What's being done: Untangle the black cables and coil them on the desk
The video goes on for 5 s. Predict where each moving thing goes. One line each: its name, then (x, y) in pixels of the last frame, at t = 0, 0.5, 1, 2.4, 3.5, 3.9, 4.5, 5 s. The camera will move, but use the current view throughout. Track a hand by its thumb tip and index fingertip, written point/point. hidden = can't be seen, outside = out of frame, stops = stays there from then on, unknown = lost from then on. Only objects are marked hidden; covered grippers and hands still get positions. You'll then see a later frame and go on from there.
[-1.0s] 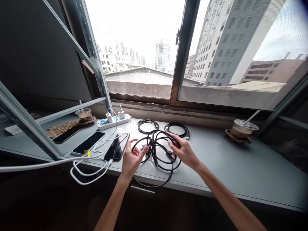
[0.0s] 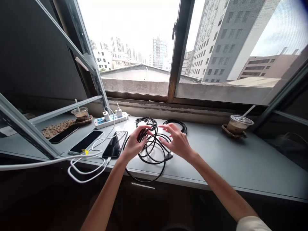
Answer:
tangled black cables: (149, 151) (153, 148) (153, 147) (145, 147) (160, 144) (177, 135) (194, 152) (195, 150)
left hand: (148, 138)/(152, 129) (150, 139)/(158, 128) (155, 139)/(158, 128) (150, 146)/(159, 148) (135, 165)/(148, 151) (136, 153)/(139, 141) (155, 163)/(153, 166) (177, 133)/(187, 127)
right hand: (160, 139)/(158, 129) (160, 134)/(158, 125) (160, 134)/(157, 129) (155, 137)/(154, 143) (180, 126)/(176, 126) (233, 107)/(227, 111) (226, 134)/(224, 133) (192, 150)/(188, 150)

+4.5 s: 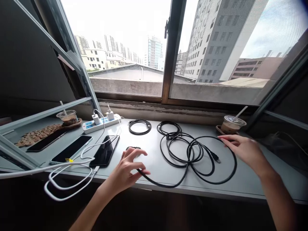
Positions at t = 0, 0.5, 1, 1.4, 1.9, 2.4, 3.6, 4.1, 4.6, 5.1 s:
tangled black cables: (189, 157) (190, 157) (203, 156) (200, 155) (183, 153) (159, 143) (163, 153) (164, 154) (162, 155) (161, 150)
left hand: (147, 172)/(144, 176) (170, 139)/(181, 131) (169, 144)/(167, 143) (173, 145)/(171, 144) (164, 136)/(161, 134) (127, 128)/(126, 131) (143, 142)/(137, 142) (144, 143)/(138, 145) (149, 151)/(143, 147) (138, 141)/(133, 137)
right hand: (221, 137)/(219, 135) (186, 158)/(182, 158) (252, 144)/(251, 144) (224, 143)/(217, 140) (194, 146)/(191, 141) (194, 135)/(195, 133) (164, 159)/(167, 157) (165, 159)/(166, 158) (166, 156)/(166, 155) (177, 141)/(174, 144)

